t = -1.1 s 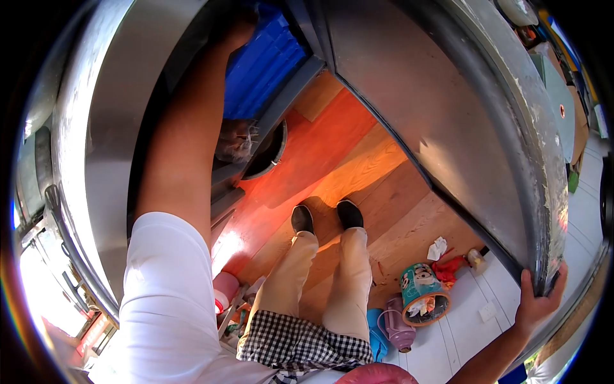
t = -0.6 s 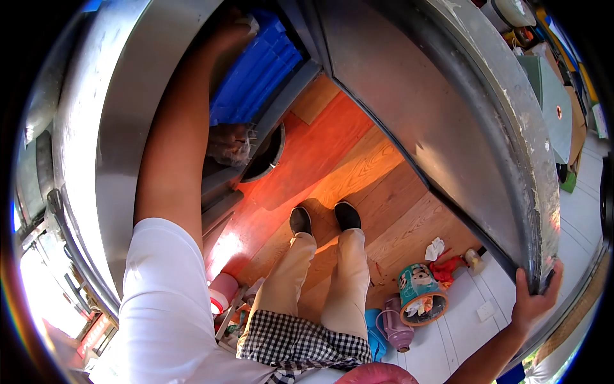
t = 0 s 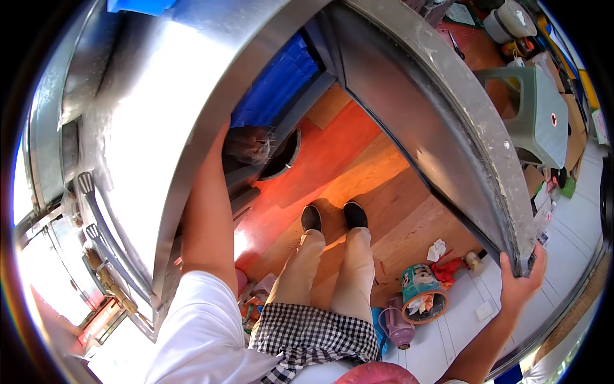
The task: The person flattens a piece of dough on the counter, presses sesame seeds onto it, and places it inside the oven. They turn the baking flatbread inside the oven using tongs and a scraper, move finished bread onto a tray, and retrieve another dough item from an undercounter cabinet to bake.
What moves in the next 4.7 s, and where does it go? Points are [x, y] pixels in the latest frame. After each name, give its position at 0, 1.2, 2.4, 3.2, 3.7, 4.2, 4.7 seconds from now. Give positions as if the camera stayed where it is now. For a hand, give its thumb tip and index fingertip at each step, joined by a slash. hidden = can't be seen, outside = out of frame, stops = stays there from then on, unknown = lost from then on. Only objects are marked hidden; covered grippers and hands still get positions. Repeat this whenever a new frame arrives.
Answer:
left hand: [222, 90]/[214, 79] outside outside outside outside outside outside
right hand: [508, 257]/[534, 243] outside outside outside outside outside outside

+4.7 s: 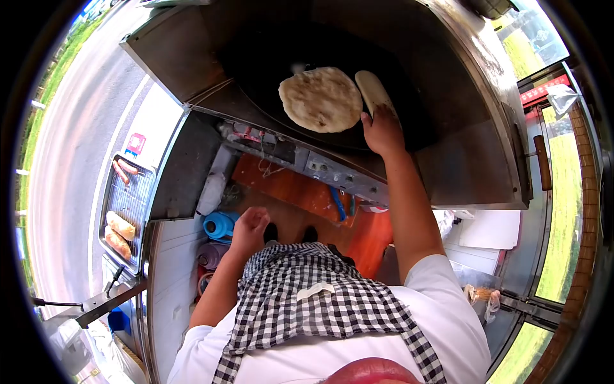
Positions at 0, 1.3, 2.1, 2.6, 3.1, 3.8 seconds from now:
oval seeded dough piece: [376, 97] [393, 100] stops
left hand: [267, 218]/[265, 212] [245, 237]/[240, 229] [233, 252]/[230, 248] [211, 255]/[211, 256] [214, 262]/[215, 264] [236, 281]/[234, 282]
right hand: [365, 114]/[379, 105] [349, 131]/[351, 119] [302, 162]/[300, 157] [253, 222]/[256, 215] [264, 260]/[266, 249] [320, 283]/[321, 274]

